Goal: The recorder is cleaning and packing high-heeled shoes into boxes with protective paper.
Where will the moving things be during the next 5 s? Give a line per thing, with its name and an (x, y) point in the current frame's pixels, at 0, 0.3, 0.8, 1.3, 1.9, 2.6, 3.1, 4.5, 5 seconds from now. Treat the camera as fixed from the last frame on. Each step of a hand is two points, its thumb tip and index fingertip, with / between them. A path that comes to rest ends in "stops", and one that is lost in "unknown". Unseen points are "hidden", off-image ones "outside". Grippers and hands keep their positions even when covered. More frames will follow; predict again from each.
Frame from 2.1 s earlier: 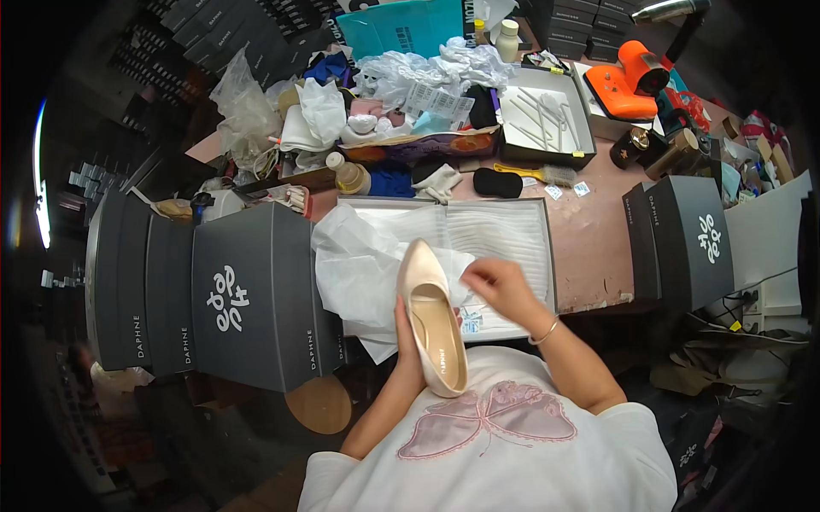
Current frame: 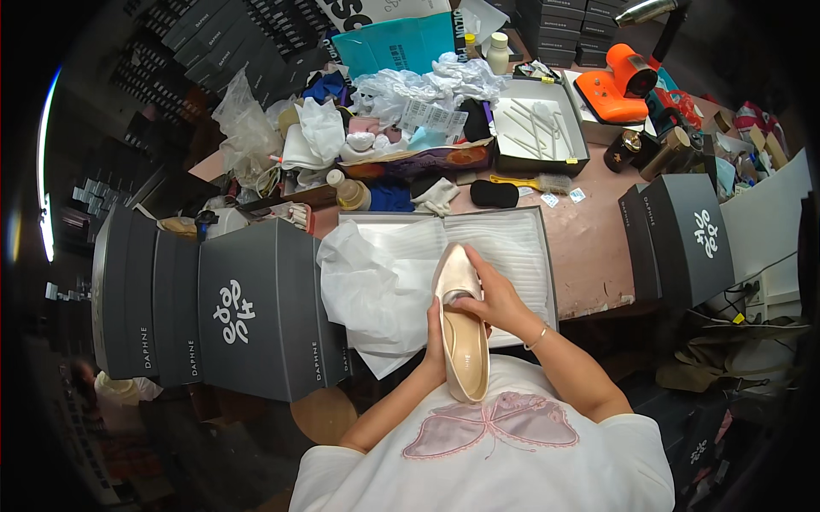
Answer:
champagne satin high-heeled shoe: (461, 323) (432, 305) (404, 268) stops
champagne satin high-heeled shoe: hidden hidden hidden (492, 247) (478, 216) (518, 287) (592, 268) (468, 268) (460, 276)
white ribbed foam sheet: (502, 262) (502, 262) (548, 250) (593, 252) stops
white tissue shoe bag: hidden hidden (490, 252) (498, 261) (482, 222) (484, 290) (424, 200) (515, 257) (515, 257)
crumpled paper wad: (457, 300) (430, 282) hidden hidden hidden hidden hidden hidden hidden
left hand: (430, 297)/(472, 302) (401, 278)/(444, 284) (507, 294)/(484, 258) (514, 334)/(509, 311) (455, 286)/(482, 277) (402, 311)/(414, 274) (308, 169)/(315, 159) (450, 272)/(450, 257) (427, 267)/(453, 257)
right hand: (459, 299)/(465, 255) (474, 300)/(481, 249) (609, 254)/(605, 250) (504, 260)/(502, 239) (494, 287)/(498, 275) (582, 310)/(545, 263) (619, 323)/(606, 301) (496, 288)/(505, 275) (558, 209)/(557, 199)

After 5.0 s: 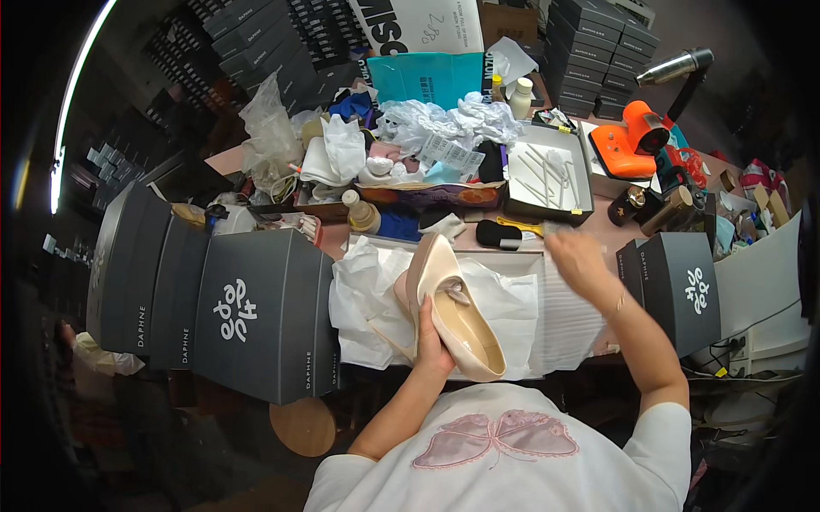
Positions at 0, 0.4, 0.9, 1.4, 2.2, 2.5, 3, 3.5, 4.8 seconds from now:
champagne satin high-heeled shoe: (454, 310) (458, 327) (455, 327) (450, 329) (468, 316) (489, 367) (475, 334) (485, 361) (464, 371)
crumpled paper wad: (454, 291) hidden hidden hidden hidden hidden hidden hidden (514, 270)
left hand: (424, 298)/(450, 290) (433, 316)/(456, 307) (422, 307)/(449, 300) (421, 318)/(447, 310) (447, 359)/(404, 276) (449, 374)/(423, 323) (459, 325)/(457, 285) (470, 288)/(479, 302) (442, 307)/(456, 314)
right hand: (554, 256)/(554, 247) (464, 315)/(464, 308) (460, 309)/(461, 302) (451, 317)/(454, 311) (466, 317)/(463, 275) (482, 389)/(461, 321) (508, 336)/(482, 305) (478, 356)/(480, 341) (459, 388)/(459, 379)

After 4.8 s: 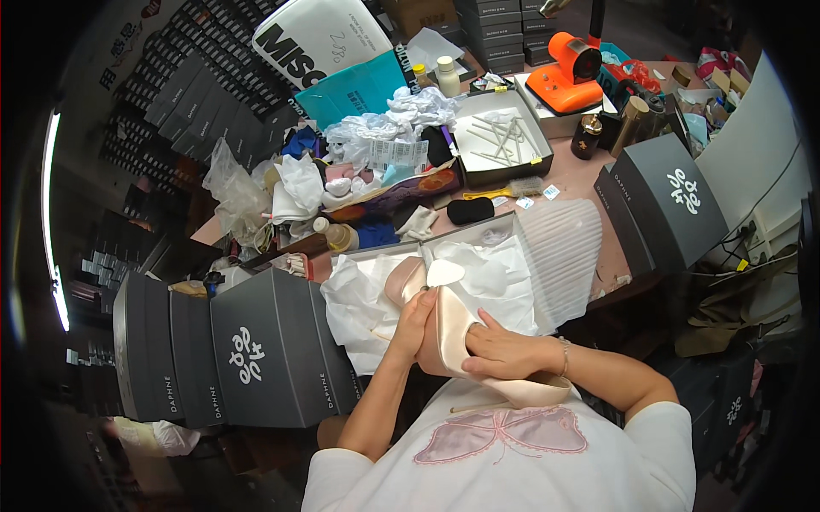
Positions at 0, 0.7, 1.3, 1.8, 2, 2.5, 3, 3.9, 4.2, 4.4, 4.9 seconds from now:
champagne satin high-heeled shoe: (468, 348) (421, 343) (407, 347) (434, 339) (439, 338) (467, 329) (474, 327) (485, 332) (474, 328) (468, 325) (475, 321)
white tissue shoe bag: (493, 284) (493, 284) (425, 286) (456, 260) (452, 236) stops
crumpled paper wad: (493, 236) (493, 236) hidden hidden hidden hidden hidden hidden hidden hidden (495, 289)
white toe-shaped insert: (445, 273) (445, 273) (434, 300) (425, 324) (433, 322) (452, 316) (470, 309) (468, 304) (467, 302) (465, 306) (470, 299)
small white foam pad: hidden hidden hidden hidden hidden (464, 330) (490, 267) (474, 307) hidden hidden hidden
left hand: (428, 293)/(446, 296) (362, 316)/(385, 305) (371, 338)/(410, 320) (402, 325)/(438, 315) (412, 323)/(437, 317) (445, 314)/(464, 307) (465, 329)/(473, 314) (470, 328)/(452, 276) (461, 321)/(446, 280) (454, 318)/(436, 278) (461, 301)/(440, 279)
right hand: (463, 366)/(466, 358) (410, 385)/(407, 360) (456, 278)/(446, 270) (496, 292)/(491, 272) (525, 322)/(521, 316) (462, 319)/(463, 304) (481, 261)/(472, 245) (480, 303)/(469, 282) (481, 289)/(460, 259) (497, 238)/(494, 236) (498, 302)/(498, 284)

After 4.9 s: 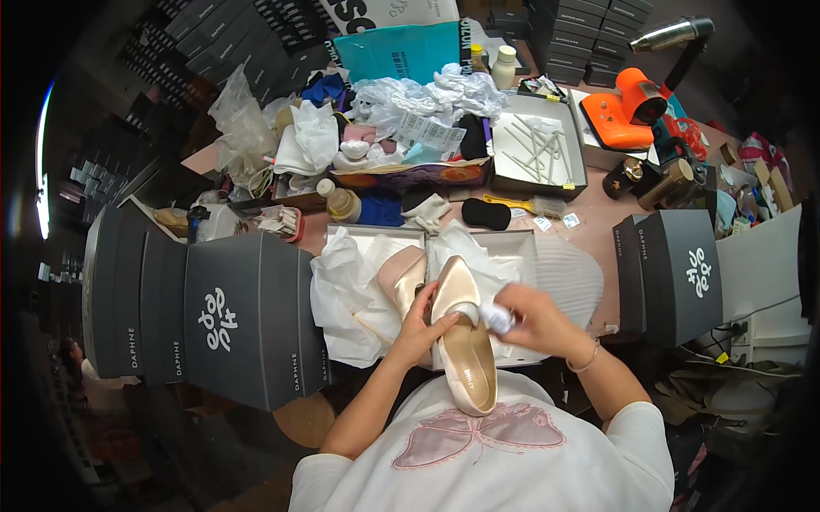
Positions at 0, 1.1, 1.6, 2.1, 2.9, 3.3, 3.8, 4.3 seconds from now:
champagne satin high-heeled shoe: (404, 282) (404, 282) (404, 282) (407, 296) (418, 291) (412, 283) (434, 302) (436, 297)
champagne satin high-heeled shoe: (464, 337) (487, 356) (472, 323) (486, 300) (479, 303) (516, 288) (490, 293) (488, 293)
crumpled paper wad: (497, 317) (494, 333) (472, 311) hidden hidden hidden hidden hidden
left hand: (456, 315)/(439, 282) (477, 337)/(475, 296) (461, 316)/(440, 266) (422, 318)/(395, 284) (404, 300)/(409, 285) (408, 305)/(417, 259) (431, 325)/(441, 289) (430, 293)/(440, 264)
right hand: (496, 331)/(502, 313) (489, 334)/(514, 271) (510, 361)/(522, 301) (497, 302)/(498, 286) (491, 319)/(492, 304) (521, 307)/(517, 277) (495, 311)/(487, 283) (506, 272)/(482, 270)

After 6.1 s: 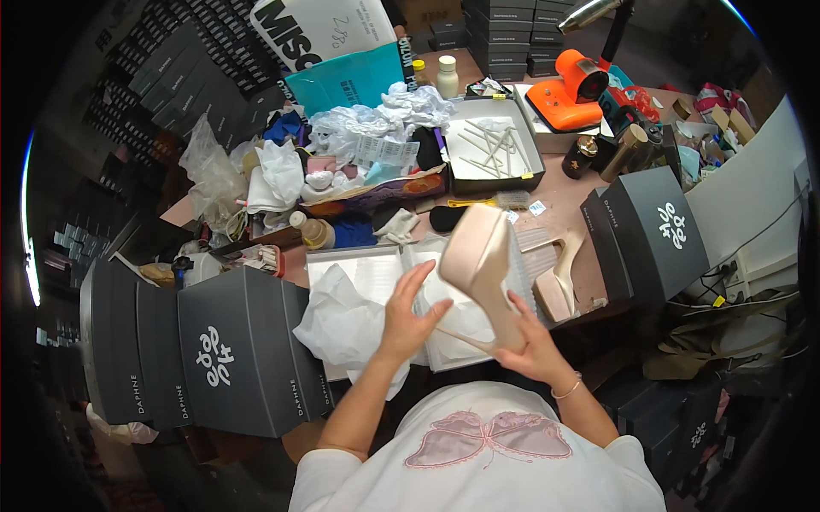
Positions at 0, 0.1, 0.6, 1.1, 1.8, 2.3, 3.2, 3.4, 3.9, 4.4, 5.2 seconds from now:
champagne satin high-heeled shoe: (484, 275) (561, 279) (604, 281) (581, 324) (507, 400) (452, 362) (408, 238) (441, 296) (560, 306) (539, 307) (504, 307)
white tissue shoe bag: (455, 320) (470, 294) (513, 245) (417, 201) (403, 316) (424, 364) (417, 259) (438, 288) (548, 315) (568, 332) (515, 307)
left hand: (438, 295)/(419, 264) (457, 274)/(455, 255) (527, 306)/(512, 305) (490, 312)/(464, 304) (375, 343)/(376, 335) (436, 427)/(456, 408) (398, 315)/(385, 287) (389, 345)/(396, 311) (540, 281)/(543, 242) (624, 258)/(625, 246) (504, 214)/(503, 213)
right hand: (500, 356)/(501, 313) (570, 340)/(564, 313) (626, 332)/(602, 306) (613, 392)/(571, 353) (572, 431)/(524, 409) (473, 371)/(452, 350) (479, 386)/(464, 369) (508, 350)/(512, 287) (590, 309)/(591, 275) (565, 304)/(560, 283) (550, 313)/(542, 293)

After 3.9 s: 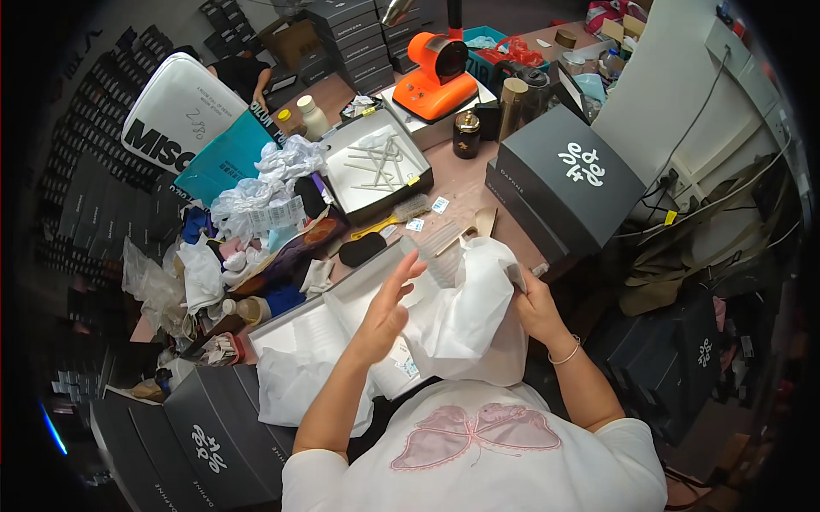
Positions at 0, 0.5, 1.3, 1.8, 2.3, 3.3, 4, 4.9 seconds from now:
champagne satin high-heeled shoe: (480, 301) (459, 310) (424, 323) (471, 360) (597, 346) hidden hidden hidden
champagne satin high-heeled shoe: (484, 224) (484, 224) (484, 224) (484, 224) (482, 256) (392, 352) (412, 306) (415, 338)
white tissue shoe bag: (301, 388) (301, 388) (301, 388) (301, 388) (301, 388) (301, 388) (195, 385) (297, 326)
white tissue shoe bag: (471, 314) (485, 330) (419, 325) (463, 351) (597, 329) (430, 260) stops
left hand: (416, 303)/(418, 257) (487, 252)/(487, 237) (360, 252)/(363, 249) (478, 338)/(493, 317) (478, 249)/(470, 226) (378, 338)/(393, 321) (280, 332)/(278, 325) (329, 355)/(313, 343)
right hand: (515, 291)/(503, 257) (485, 296)/(474, 277) (475, 310)/(458, 295) (466, 336)/(462, 302) (630, 333)/(609, 331) (447, 304)/(398, 266) (468, 337)/(441, 317) (462, 326)/(436, 345)

